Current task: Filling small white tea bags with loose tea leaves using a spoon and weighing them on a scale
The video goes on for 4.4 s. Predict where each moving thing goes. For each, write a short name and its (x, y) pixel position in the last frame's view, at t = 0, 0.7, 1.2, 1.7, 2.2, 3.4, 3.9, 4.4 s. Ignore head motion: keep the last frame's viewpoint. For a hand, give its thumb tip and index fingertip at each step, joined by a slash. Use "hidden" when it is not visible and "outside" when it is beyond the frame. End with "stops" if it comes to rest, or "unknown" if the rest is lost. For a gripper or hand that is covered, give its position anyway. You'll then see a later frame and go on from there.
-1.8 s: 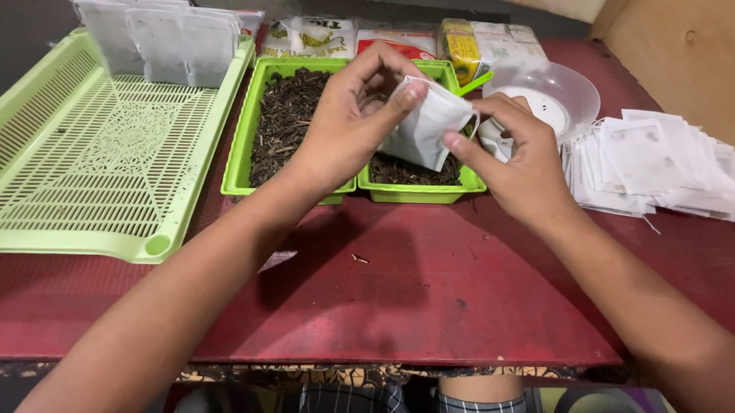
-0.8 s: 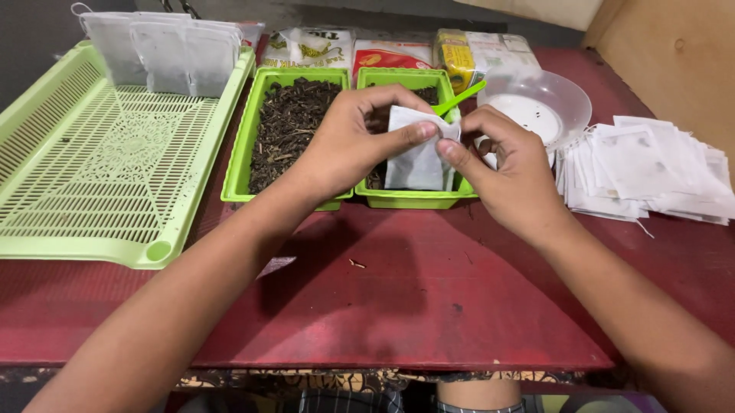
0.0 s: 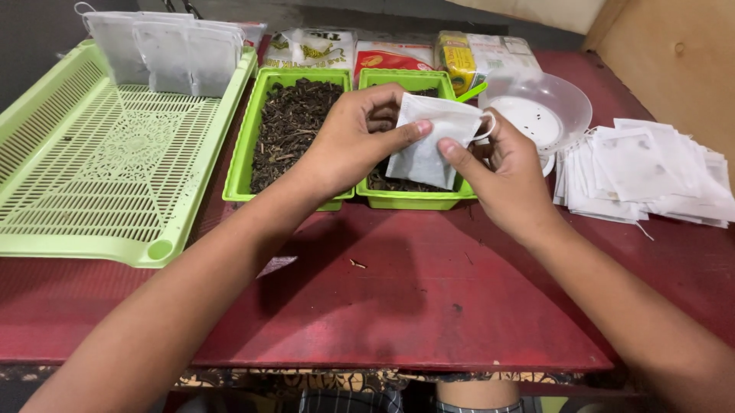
white tea bag with leaves: (432, 141) (434, 153) (439, 148) (438, 150) (433, 134) (440, 136) (454, 120) (452, 114)
left hand: (431, 129)/(429, 119) (424, 146)/(426, 127) (427, 142)/(433, 132) (425, 141)/(432, 135) (414, 128)/(419, 120) (423, 112)/(409, 120) (437, 142)/(424, 135) (436, 136)/(403, 133)
right hand: (441, 140)/(443, 131) (453, 148)/(451, 135) (440, 149)/(449, 134) (449, 145)/(446, 141) (466, 140)/(460, 134) (438, 152)/(449, 110) (449, 141)/(478, 104) (442, 150)/(444, 136)

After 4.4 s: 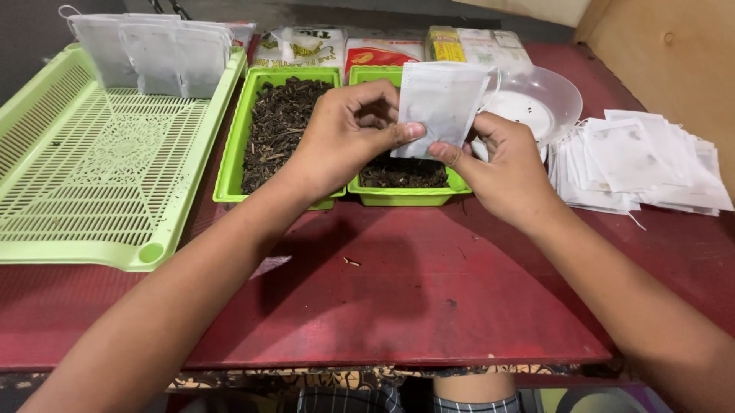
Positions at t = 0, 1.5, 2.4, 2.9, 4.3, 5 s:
white tea bag with leaves: (440, 109) (440, 90) (446, 98) (431, 114) (485, 101) (562, 64)
left hand: (424, 131)/(390, 129) (425, 136)/(416, 128) (416, 142)/(419, 128) (429, 130)/(429, 105) (467, 107)/(466, 99) (517, 60)/(529, 57)
right hand: (431, 145)/(433, 131) (440, 135)/(443, 138) (439, 138)/(433, 128) (436, 127)/(425, 119) (497, 96)/(501, 98) (600, 61)/(627, 53)

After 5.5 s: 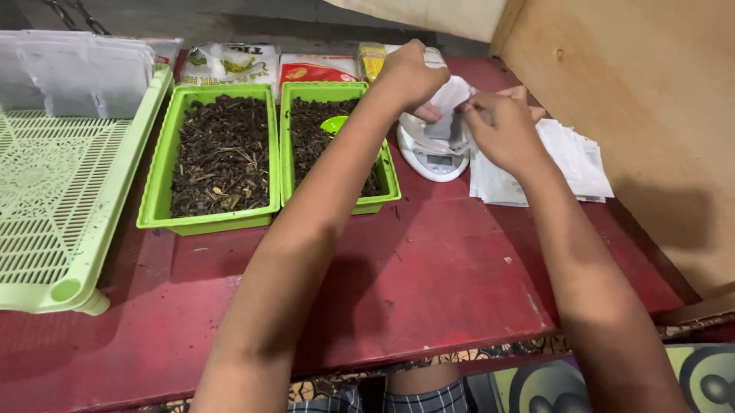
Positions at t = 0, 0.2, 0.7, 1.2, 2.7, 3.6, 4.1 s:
white tea bag with leaves: (447, 111) (443, 112) (442, 115) (442, 115) (460, 128) (442, 119) (442, 119)
left hand: (442, 71)/(434, 69) (451, 67)/(437, 80) (446, 47)/(441, 57) (406, 44)/(413, 50) (470, 111)/(449, 111) (425, 79)/(423, 78) (439, 83)/(447, 83)
right hand: (468, 109)/(460, 116) (461, 107)/(474, 133) (483, 84)/(484, 95) (508, 82)/(504, 91) (506, 105)/(479, 105) (469, 99)/(442, 95) (486, 87)/(474, 106)

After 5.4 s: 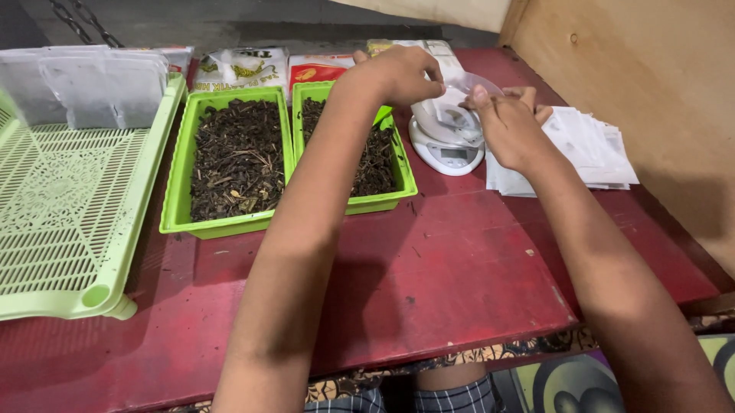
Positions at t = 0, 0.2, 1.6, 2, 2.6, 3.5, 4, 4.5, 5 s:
white tea bag with leaves: (450, 109) (451, 108) (461, 69) (406, 104) (60, 98) outside outside outside (8, 105)
left hand: (443, 86)/(441, 91) (441, 84)/(442, 91) (456, 47)/(439, 46) (386, 90)/(379, 77) (22, 78)/(17, 77) outside (6, 139)/(3, 125) (0, 157)/(6, 151) (30, 128)/(34, 123)
right hand: (478, 87)/(460, 110) (479, 85)/(460, 108) (478, 64)/(509, 31) (409, 92)/(409, 57) (79, 63)/(100, 76) (33, 78)/(26, 73) (36, 90)/(28, 64) (26, 88)/(8, 68) unknown

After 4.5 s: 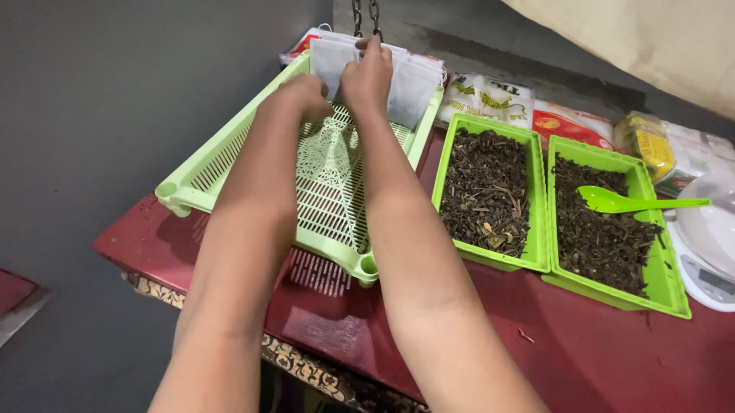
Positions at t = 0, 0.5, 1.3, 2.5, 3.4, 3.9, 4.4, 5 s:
white tea bag with leaves: (328, 65) (347, 77) stops
empty white tea bag: outside outside outside outside (653, 212) (615, 212) (613, 206) (650, 199)
left hand: (325, 113)/(323, 108) (343, 97)/(343, 92) outside outside outside (709, 217)/(679, 238) (721, 247)/(705, 233) (731, 279)/outside

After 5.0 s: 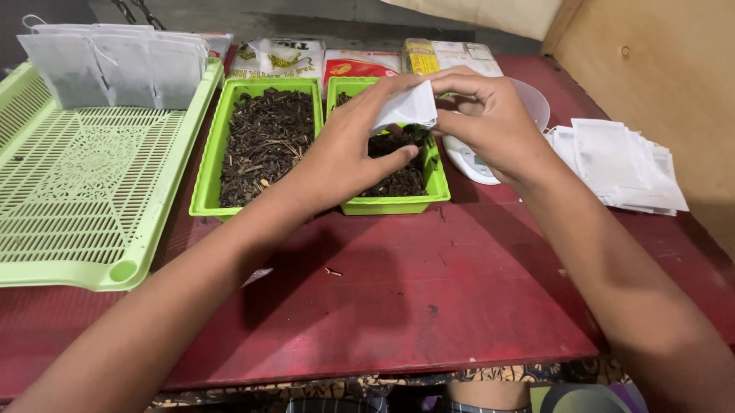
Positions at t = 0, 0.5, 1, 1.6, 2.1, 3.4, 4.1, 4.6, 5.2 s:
empty white tea bag: (407, 109) (402, 119) (400, 130) (401, 132) (397, 132) (351, 104) (342, 95) stops
green plastic spoon: hidden hidden hidden hidden hidden (386, 114) (382, 114) (399, 105) (386, 132)
left hand: (415, 151)/(424, 79) (383, 150)/(406, 76) (425, 161)/(410, 99) (417, 154)/(416, 93) (420, 160)/(407, 100) (363, 76)/(368, 84) (346, 63)/(357, 61) (340, 63)/(354, 66) (338, 63)/(351, 65)
right hand: (423, 115)/(413, 94) (421, 117)/(417, 106) (419, 127)/(407, 113) (422, 119)/(409, 110) (411, 135)/(403, 114) (428, 95)/(431, 84) (433, 99)/(408, 86) (462, 81)/(445, 80) (419, 106)/(417, 111)

